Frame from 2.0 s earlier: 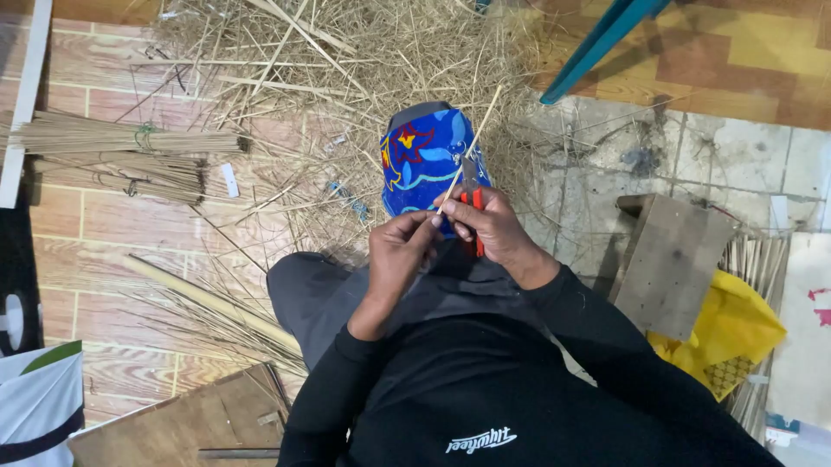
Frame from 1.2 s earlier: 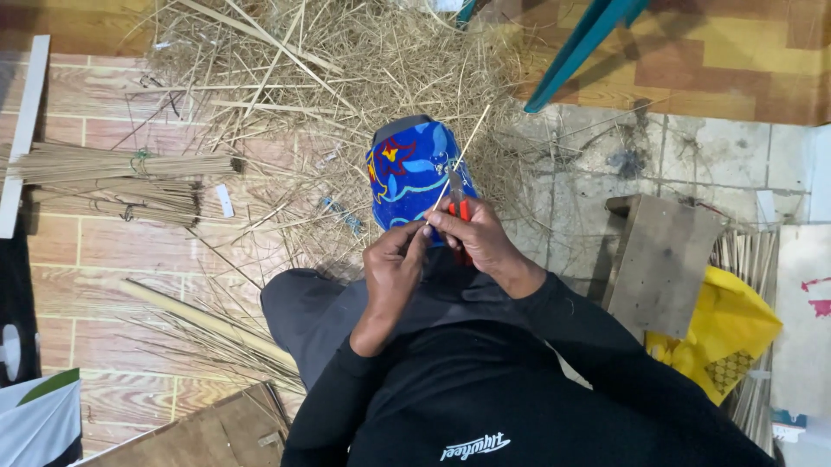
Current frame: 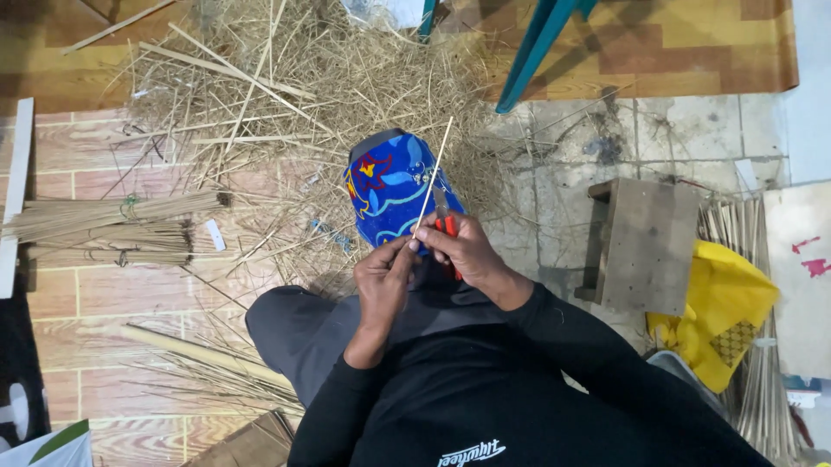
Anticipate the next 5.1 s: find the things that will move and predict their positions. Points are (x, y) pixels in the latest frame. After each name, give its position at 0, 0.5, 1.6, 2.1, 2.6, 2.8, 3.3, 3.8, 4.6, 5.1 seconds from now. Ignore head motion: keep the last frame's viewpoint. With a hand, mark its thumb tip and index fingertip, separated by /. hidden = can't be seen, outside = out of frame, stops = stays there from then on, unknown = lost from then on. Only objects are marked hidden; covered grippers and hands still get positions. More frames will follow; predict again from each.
thin bamboo stick: (425, 205) (437, 209) (421, 206) (400, 199) (417, 206) (400, 206) (399, 192) (394, 195) (387, 207) (391, 207)
red utility knife: (448, 231) (455, 239) (445, 228) (430, 216) (436, 212) (495, 204) (480, 208) (465, 213) (416, 230) (417, 228)
left hand: (413, 244)/(416, 236) (421, 249)/(423, 241) (410, 243)/(415, 241) (392, 235)/(395, 232) (406, 238)/(412, 236) (390, 241)/(394, 240) (392, 223)/(398, 219) (389, 228)/(391, 226) (383, 239)/(385, 238) (388, 240)/(390, 243)
right hand: (415, 229)/(419, 228) (424, 235)/(427, 235) (414, 231)/(417, 226) (415, 221)/(415, 198) (409, 215)/(416, 221) (475, 195)/(471, 205) (563, 364)/(567, 367) (454, 214)/(456, 195) (400, 241)/(398, 211) (401, 236)/(398, 210)

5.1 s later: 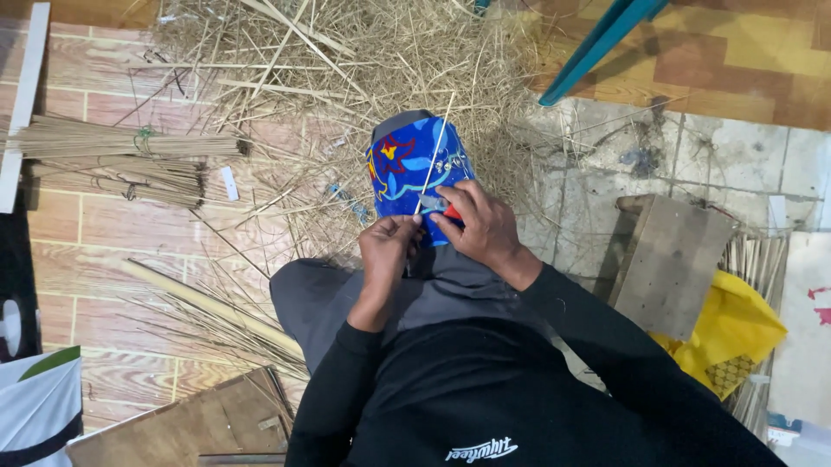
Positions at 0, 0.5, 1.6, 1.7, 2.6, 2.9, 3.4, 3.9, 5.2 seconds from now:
thin bamboo stick: (426, 184) (412, 183) (384, 193) (384, 193) (354, 190) (385, 188) (364, 178) (339, 204) (314, 191)
red utility knife: (452, 211) (454, 239) (559, 298) (562, 316) (460, 259) (459, 265) (477, 225) (508, 214) (674, 123)
blue floral cloth: (419, 170) (426, 175) (504, 243) (518, 248) (471, 188) (464, 197) (451, 158) (415, 196) (486, 154)
left hand: (417, 218)/(418, 221) (404, 214)/(407, 221) (380, 227)/(382, 229) (382, 226)/(384, 229) (353, 223)/(359, 224) (383, 223)/(389, 226) (358, 214)/(366, 208) (339, 226)/(349, 221) (317, 222)/(328, 220)
right hand: (433, 216)/(436, 189) (437, 243)/(436, 221) (561, 308)/(558, 305) (568, 334)/(568, 328) (452, 251)/(440, 234) (453, 256)/(437, 241) (468, 205)/(455, 201) (483, 206)/(478, 189) (638, 99)/(647, 90)

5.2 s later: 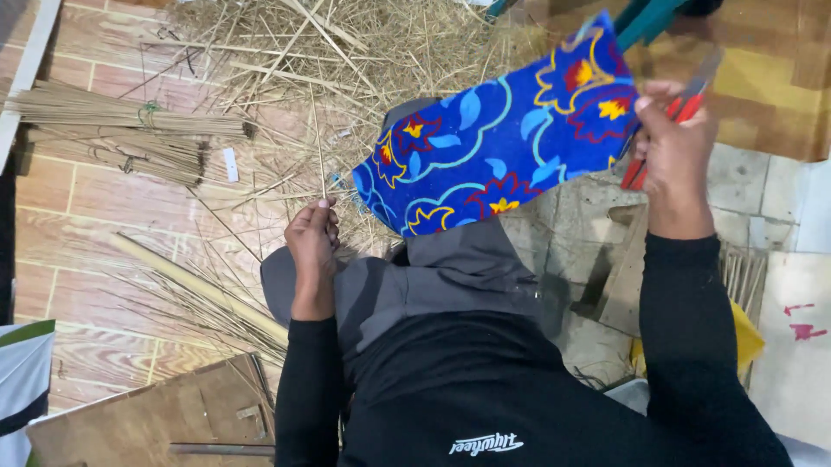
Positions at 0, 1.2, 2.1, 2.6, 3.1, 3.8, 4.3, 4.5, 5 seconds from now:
thin bamboo stick: (322, 170) (378, 121) (377, 145) (432, 178) (437, 177) (440, 181) (441, 179) (449, 179) (455, 194)
red utility knife: (673, 123) (499, 132) (498, 149) (470, 188) (473, 186) (475, 186) (486, 185) (500, 192) (502, 173)
blue floral cloth: (493, 145) (451, 168) (458, 190) (446, 175) stops
left hand: (323, 201)/(334, 200) (371, 145)/(382, 154) (364, 179)/(376, 180) (417, 209)/(426, 213) (420, 208)/(431, 211) (424, 211)/(433, 215) (424, 210)/(433, 214) (429, 211)/(438, 213) (436, 224)/(440, 224)
right hand: (640, 100)/(649, 92) (476, 144)/(483, 128) (478, 156)/(482, 137) (449, 184)/(449, 159) (447, 182)/(454, 160) (450, 181)/(457, 163) (456, 177)/(460, 161) (472, 176)/(464, 169) (476, 158)/(473, 162)

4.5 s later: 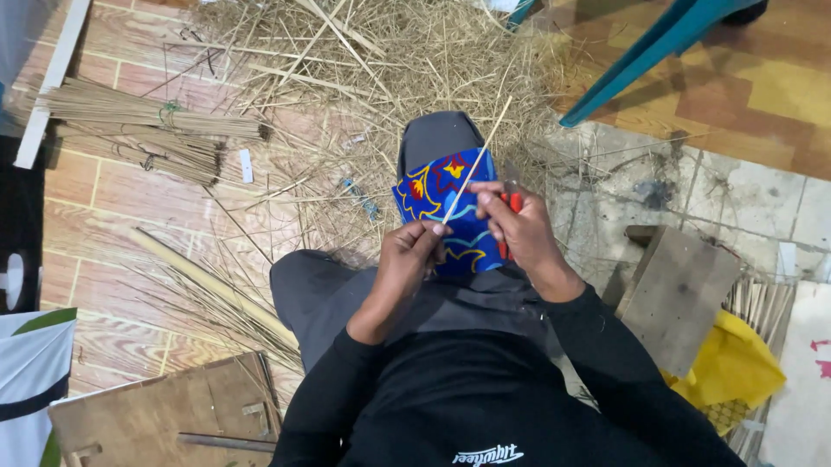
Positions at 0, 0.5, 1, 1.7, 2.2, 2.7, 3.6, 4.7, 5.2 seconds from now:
thin bamboo stick: (460, 193) (465, 210) (466, 212) (469, 203) (474, 186) (475, 192) (475, 201) (461, 190) (446, 224)
red utility knife: (512, 211) (515, 190) (525, 185) (516, 185) (496, 208) (517, 186) (513, 205) (475, 219) (477, 218)
left hand: (437, 225)/(447, 227) (443, 240)/(448, 239) (444, 240)/(452, 248) (447, 234)/(451, 231) (452, 217)/(457, 216) (451, 225)/(456, 224) (455, 229)/(459, 230) (447, 218)/(449, 224) (428, 257)/(431, 261)
right hand: (483, 193)/(475, 185) (488, 175)/(485, 177) (495, 170)/(498, 171) (487, 174)/(486, 175) (461, 200)/(469, 201) (492, 172)/(490, 177) (486, 196)/(484, 195) (471, 224)/(465, 206) (473, 222)/(469, 203)

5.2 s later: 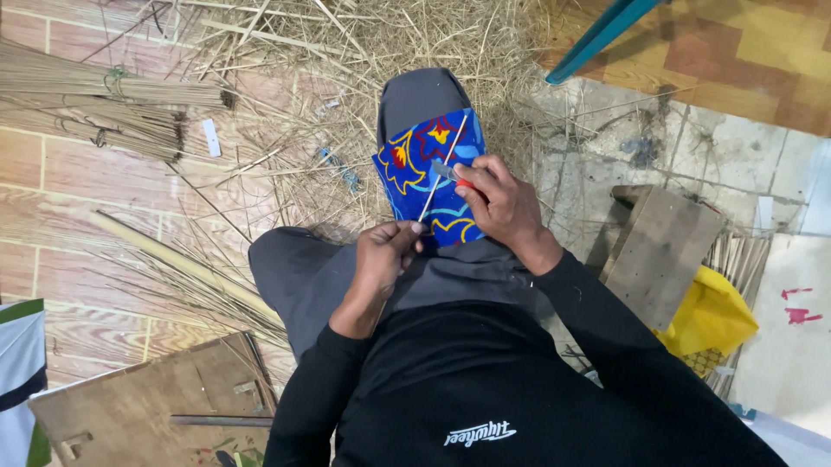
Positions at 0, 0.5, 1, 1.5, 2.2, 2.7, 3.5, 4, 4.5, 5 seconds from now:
thin bamboo stick: (431, 193) (416, 223) (451, 150) (422, 215) (429, 180) (452, 166) (454, 152) (452, 151) (441, 177) (362, 251)
red utility knife: (464, 185) (465, 183) (466, 184) (467, 180) (483, 190) (481, 179) (476, 181) (464, 189) (463, 185) (497, 173)
left hand: (414, 228)/(418, 233) (398, 258)/(401, 262) (435, 184)/(438, 190) (406, 249)/(410, 257) (418, 214)/(419, 214) (434, 200)/(437, 200) (439, 185)/(442, 188) (437, 182)/(440, 187) (429, 206)/(431, 211) (356, 280)/(360, 279)
right hand: (460, 190)/(455, 170) (459, 189)/(456, 170) (462, 189)/(458, 170) (460, 186)/(457, 168) (454, 181)/(449, 177) (449, 171)/(453, 173) (463, 180)/(464, 162) (459, 195)/(455, 178) (456, 192)/(454, 173) (479, 167)/(483, 149)

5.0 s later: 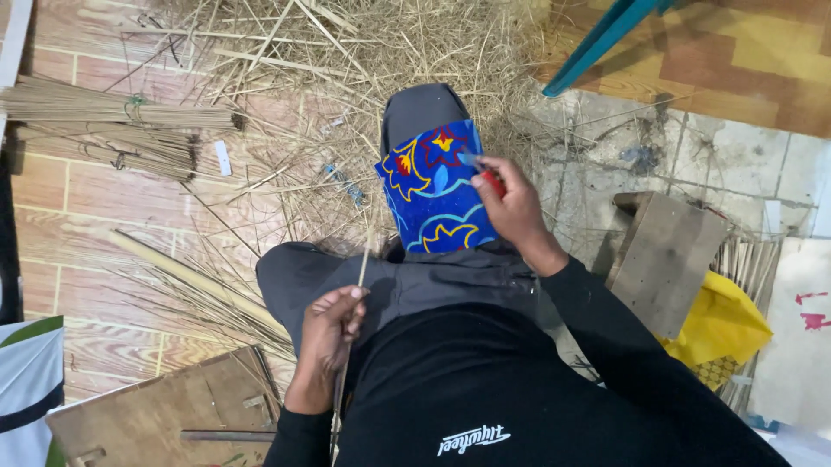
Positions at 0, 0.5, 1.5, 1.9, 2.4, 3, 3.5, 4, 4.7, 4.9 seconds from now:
thin bamboo stick: (365, 262) (357, 248) (371, 232) (374, 230) (360, 244) (341, 248) (370, 211) (361, 216) (362, 226) (355, 233)
red utility knife: (493, 183) (537, 225) (551, 237) (540, 243) (511, 233) (466, 222) (465, 214) (456, 217) (452, 221) (449, 218)
left hand: (360, 290)/(364, 289) (357, 263)/(361, 263) (366, 258)/(371, 259) (369, 255)/(372, 256) (359, 263)/(363, 263) (343, 273)/(348, 274) (371, 242)/(374, 243) (362, 249)/(364, 251) (363, 257)/(365, 258) (356, 259)/(358, 260)
right hand: (475, 177)/(480, 160) (528, 221)/(528, 217) (531, 236)/(530, 238) (520, 236)/(527, 220) (494, 226)/(496, 205) (451, 227)/(454, 177) (450, 223)/(444, 173) (445, 221)/(434, 181) (446, 232)/(436, 189) (444, 231)/(434, 189)

